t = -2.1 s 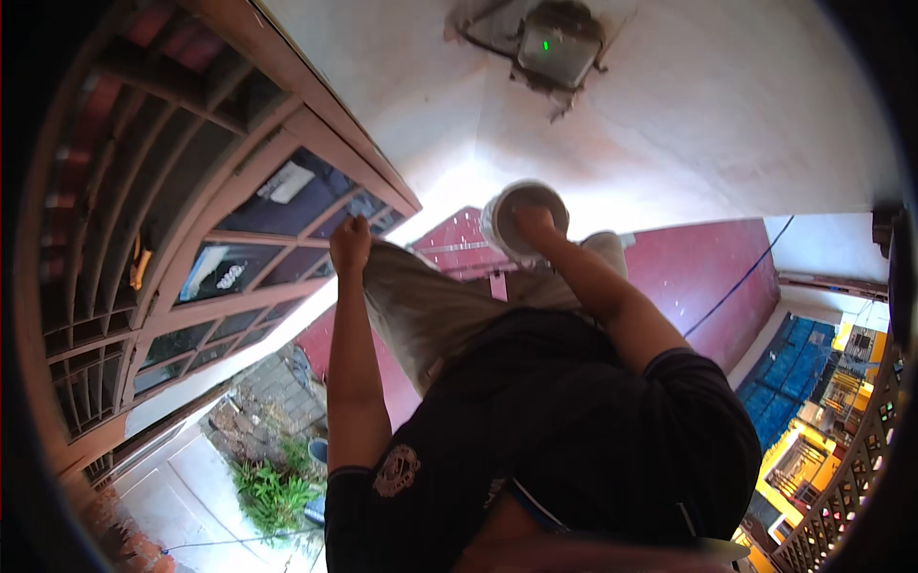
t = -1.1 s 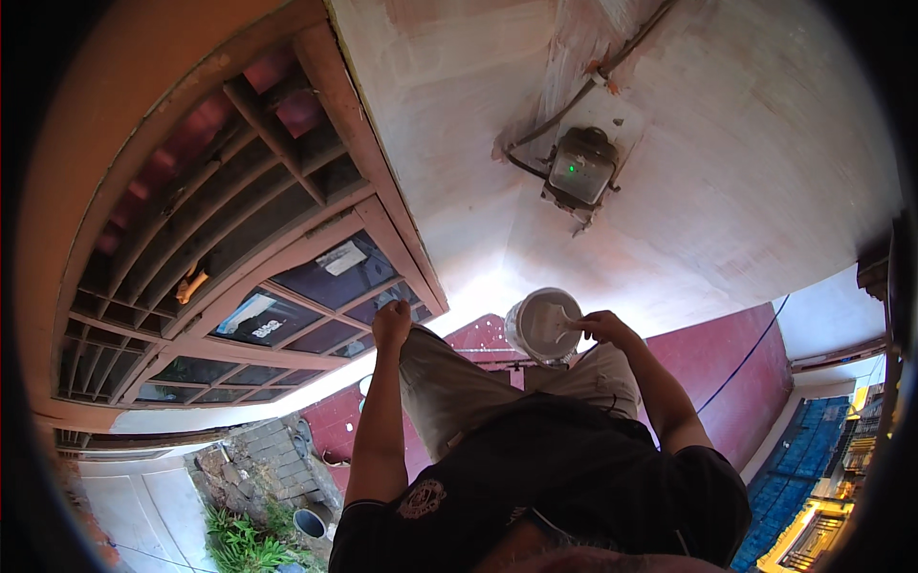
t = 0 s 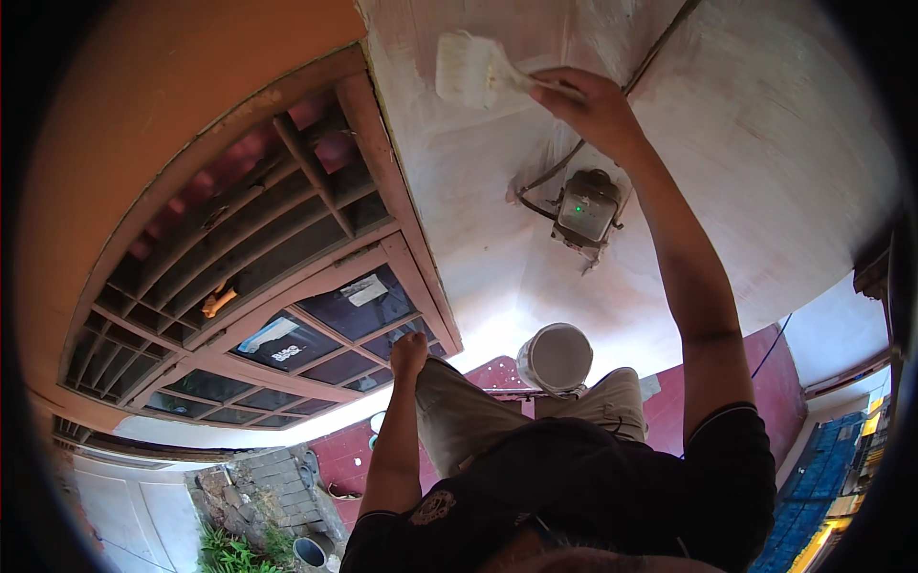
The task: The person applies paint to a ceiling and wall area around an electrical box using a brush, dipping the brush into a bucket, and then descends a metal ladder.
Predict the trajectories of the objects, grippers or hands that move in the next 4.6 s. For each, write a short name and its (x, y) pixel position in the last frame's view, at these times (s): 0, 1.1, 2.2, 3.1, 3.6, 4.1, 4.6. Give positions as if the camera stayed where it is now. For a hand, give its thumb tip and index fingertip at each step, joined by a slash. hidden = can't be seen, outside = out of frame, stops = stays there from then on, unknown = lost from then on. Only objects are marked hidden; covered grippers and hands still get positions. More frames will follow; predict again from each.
wide white paintbrush: (488, 73) (472, 61) (522, 66) (460, 83) (477, 111) (529, 121) (499, 144)
right hand: (538, 93)/(539, 78) (514, 77)/(516, 63) (556, 90)/(560, 79) (499, 107)/(497, 90) (489, 150)/(493, 136) (556, 147)/(555, 135) (521, 172)/(525, 159)

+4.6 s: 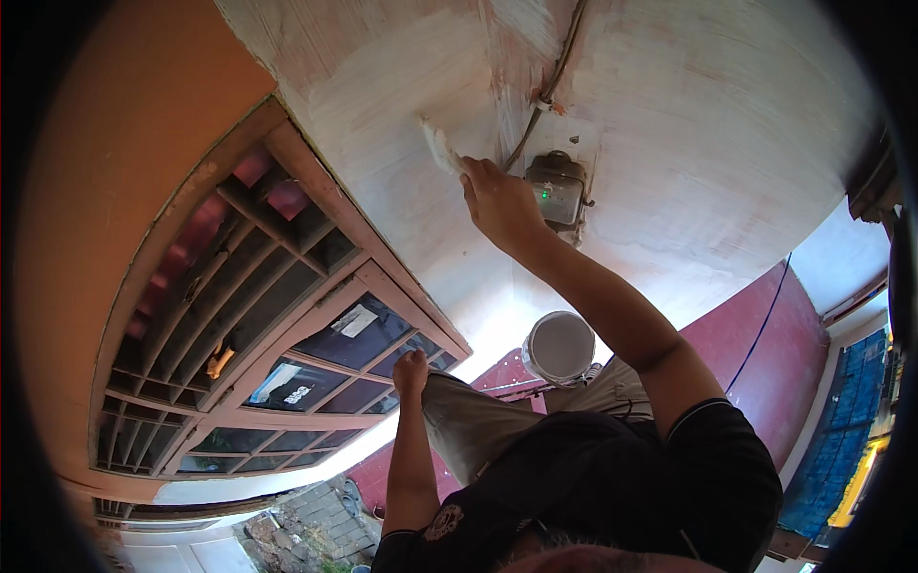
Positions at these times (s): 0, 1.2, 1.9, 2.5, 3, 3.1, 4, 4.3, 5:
wide white paintbrush: (446, 152) (510, 116) (497, 92) (523, 108) (536, 75) (524, 35) outside outside (553, 211)
right hand: (475, 176)/(476, 161) (519, 142)/(519, 128) (518, 113)/(516, 98) (531, 139)/(535, 119) (539, 98)/(543, 94) (538, 60)/(543, 58) outside outside (587, 234)/(585, 220)

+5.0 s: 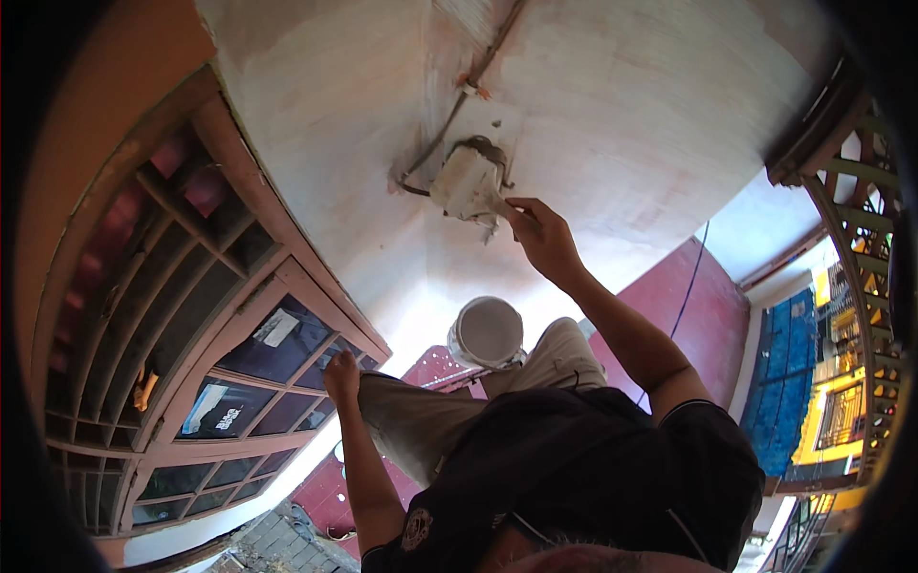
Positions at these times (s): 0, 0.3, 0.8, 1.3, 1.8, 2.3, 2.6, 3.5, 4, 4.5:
wide white paintbrush: (479, 191) (528, 219) (592, 123) (681, 89) (560, 39) (740, 138) (629, 90) (558, 231) (520, 300) (492, 306)
left hand: (348, 346)/(348, 352) (348, 344)/(348, 352) (347, 345)/(347, 355) (345, 345)/(345, 354) (341, 349)/(343, 360) (341, 342)/(346, 356) (339, 350)/(343, 361) (354, 348)/(350, 352) (449, 377)/(437, 377) (453, 385)/(436, 385)
right hand: (515, 210)/(512, 198) (560, 244)/(548, 238) (617, 160)/(612, 149) (695, 116)/(700, 105) (570, 75)/(579, 64) (729, 150)/(733, 150) (637, 127)/(645, 113) (597, 258)/(581, 259) (537, 317)/(544, 309) (516, 315)/(518, 307)

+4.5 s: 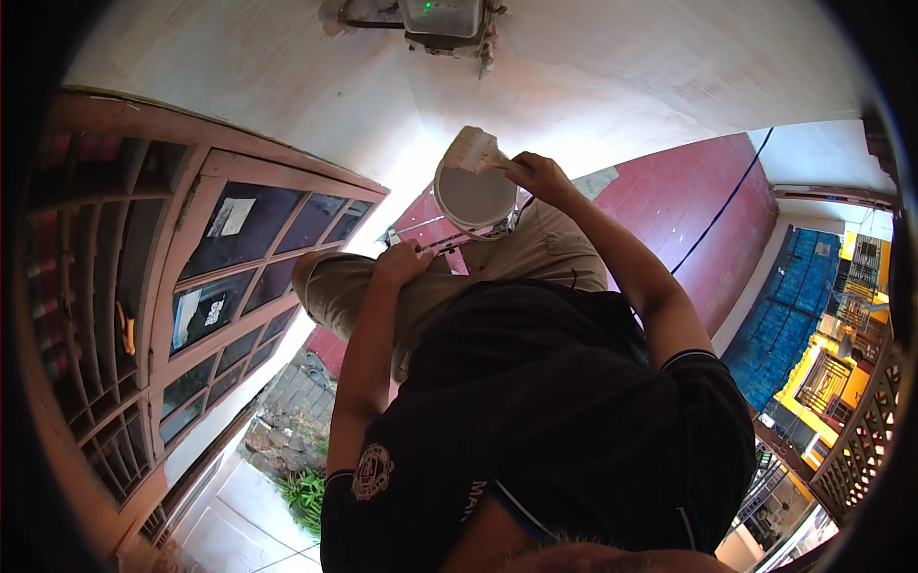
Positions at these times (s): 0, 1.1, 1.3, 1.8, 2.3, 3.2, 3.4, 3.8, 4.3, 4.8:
wide white paintbrush: (482, 155) (457, 167) stops
left hand: (432, 250)/(415, 247) (431, 245)/(416, 245) (432, 244)/(417, 244) (435, 247)/(420, 245) (417, 256)/(403, 256) (386, 273)/(401, 285) (393, 311)/(416, 316) (413, 320)/(432, 325) (407, 319)/(416, 324) (411, 313)/(423, 317)
right hand: (509, 170)/(514, 160) (487, 171)/(484, 156) (491, 171)/(490, 156) (497, 167)/(496, 151) (450, 269)/(427, 246) (446, 282)/(444, 255) (438, 293)/(437, 258) (437, 293)/(436, 257) (436, 296)/(434, 260) (441, 289)/(436, 257)

